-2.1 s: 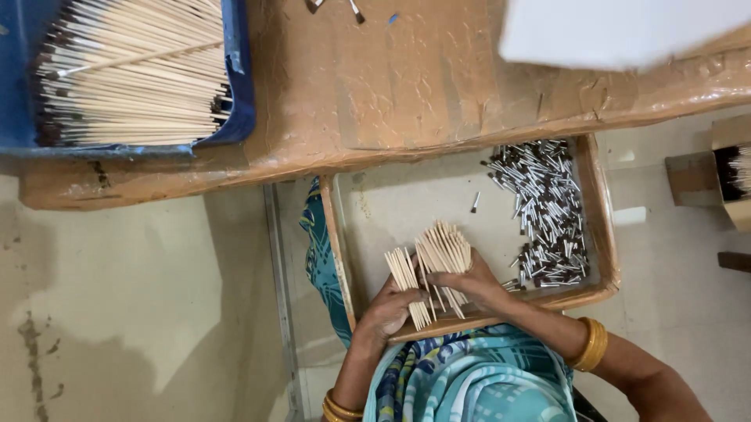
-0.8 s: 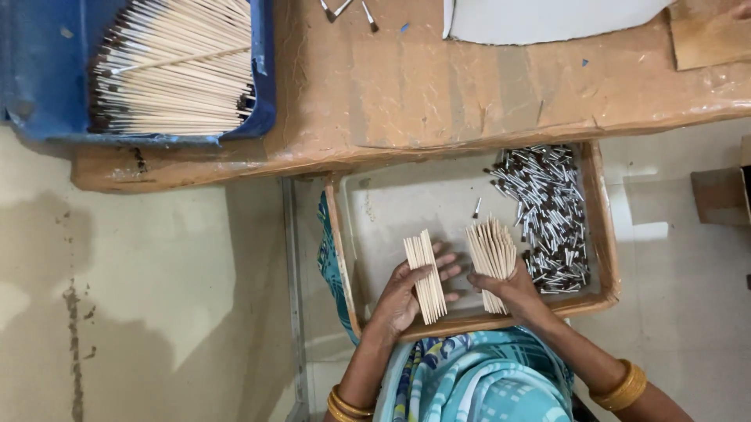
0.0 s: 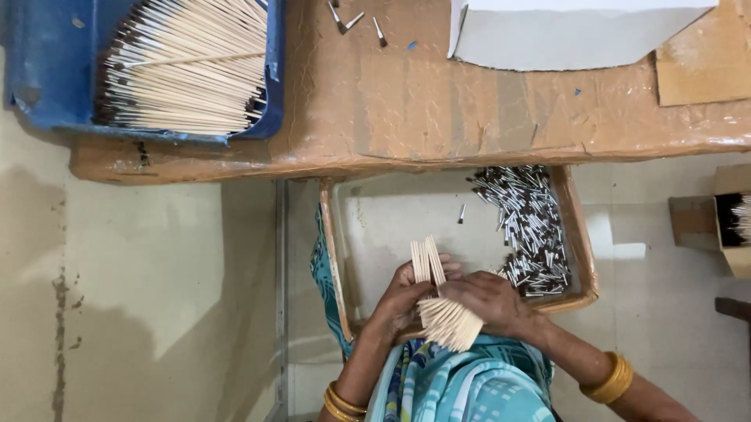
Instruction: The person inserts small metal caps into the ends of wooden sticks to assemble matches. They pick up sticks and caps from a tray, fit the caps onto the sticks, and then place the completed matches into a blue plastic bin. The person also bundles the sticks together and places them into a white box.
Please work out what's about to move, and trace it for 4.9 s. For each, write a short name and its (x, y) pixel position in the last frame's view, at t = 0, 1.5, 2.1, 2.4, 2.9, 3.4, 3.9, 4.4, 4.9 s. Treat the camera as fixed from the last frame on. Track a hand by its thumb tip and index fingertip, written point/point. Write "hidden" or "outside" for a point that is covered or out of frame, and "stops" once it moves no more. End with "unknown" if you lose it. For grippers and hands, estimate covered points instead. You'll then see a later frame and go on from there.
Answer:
bundle of wooden sticks: (455, 316) (457, 260) (449, 300) (462, 260) (458, 258) (453, 292) (462, 277) (457, 241) (453, 221)
left hand: (436, 288)/(447, 258) (441, 279)/(444, 249) (439, 280)/(450, 248) (438, 280)/(448, 242) (445, 279)/(450, 248) (437, 274)/(456, 236) (433, 277)/(452, 238) (435, 220)/(455, 212) (476, 244)/(451, 205)
right hand: (449, 316)/(443, 288) (440, 271)/(445, 249) (455, 304)/(436, 277) (453, 271)/(457, 248) (441, 272)/(445, 252) (448, 301)/(449, 263) (456, 280)/(463, 247) (447, 256)/(453, 224) (450, 220)/(444, 205)

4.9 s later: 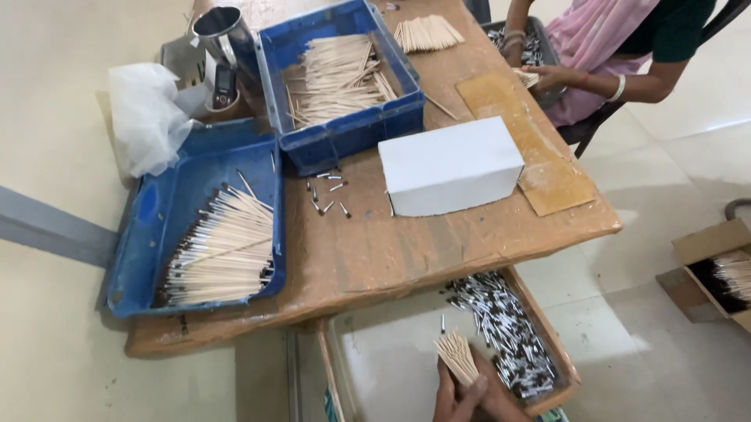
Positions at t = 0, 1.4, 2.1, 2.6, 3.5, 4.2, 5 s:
bundle of wooden sticks: (459, 360) (401, 244) (496, 290) (515, 241) (538, 156) (491, 155) (521, 132)
white cardboard box: (451, 166) (451, 166) (451, 166) (472, 178) (397, 90) (381, 97) (429, 92)
left hand: (476, 378)/(450, 343) (423, 248)/(385, 205) (459, 278)/(443, 239) (441, 225)/(421, 155) (349, 163)/(369, 156) (338, 164)/(357, 157) (384, 157)/(383, 151)
right hand: (459, 360)/(453, 345) (386, 274)/(372, 251) (483, 375)/(467, 357) (492, 232)/(504, 226) (528, 139)/(544, 141) (475, 146)/(489, 145) (520, 110)/(526, 112)

